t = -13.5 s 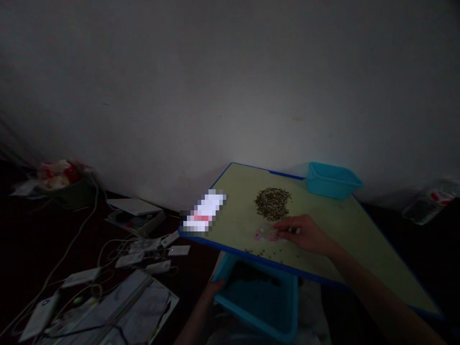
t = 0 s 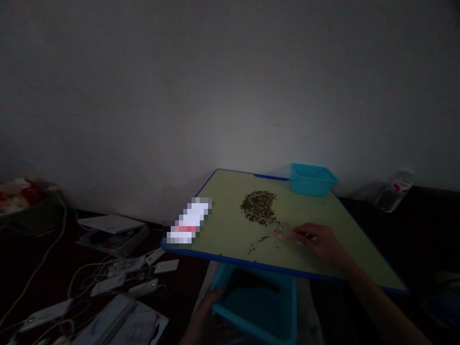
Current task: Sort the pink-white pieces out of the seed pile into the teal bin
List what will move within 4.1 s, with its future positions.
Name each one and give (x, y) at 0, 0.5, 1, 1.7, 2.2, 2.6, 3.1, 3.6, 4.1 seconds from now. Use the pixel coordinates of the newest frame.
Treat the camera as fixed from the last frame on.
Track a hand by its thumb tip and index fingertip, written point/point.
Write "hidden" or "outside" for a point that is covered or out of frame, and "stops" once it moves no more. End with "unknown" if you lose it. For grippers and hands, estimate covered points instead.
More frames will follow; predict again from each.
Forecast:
teal plastic bin: (255, 302) (256, 301) (259, 302) (263, 303) (263, 304) (261, 305) (254, 302) (255, 302) (236, 294)
clear and pink plastic scraper: (287, 233) (271, 218) (277, 233) (272, 254) (272, 262) (274, 249) (263, 254) (262, 259) (274, 238)
right hand: (299, 233)/(292, 233) (281, 218)/(275, 218) (293, 240)/(284, 239) (294, 267)/(279, 263) (293, 269)/(277, 266) (291, 255)/(280, 254) (282, 258)/(271, 257) (276, 261)/(268, 262) (288, 242)/(280, 241)

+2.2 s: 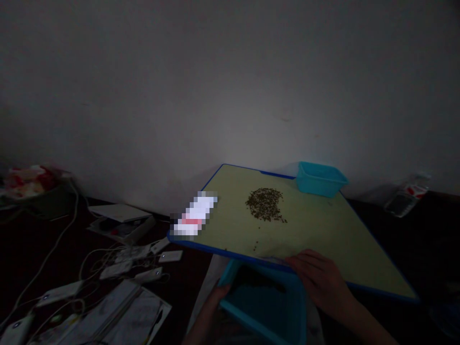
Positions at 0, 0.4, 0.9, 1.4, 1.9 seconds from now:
teal plastic bin: (264, 300) (263, 300) (255, 298) (256, 297) (238, 288)
clear and pink plastic scraper: (277, 260) (279, 247) (268, 251) (267, 256) (279, 236)
left hand: (226, 282)/(231, 283) (224, 282)/(228, 282) (218, 278)/(222, 280) (219, 279)/(223, 279) (205, 274)/(208, 276)
right hand: (297, 268)/(282, 264) (296, 254)/(284, 252) (287, 257)/(275, 255) (281, 259)/(272, 260) (293, 240)/(285, 239)

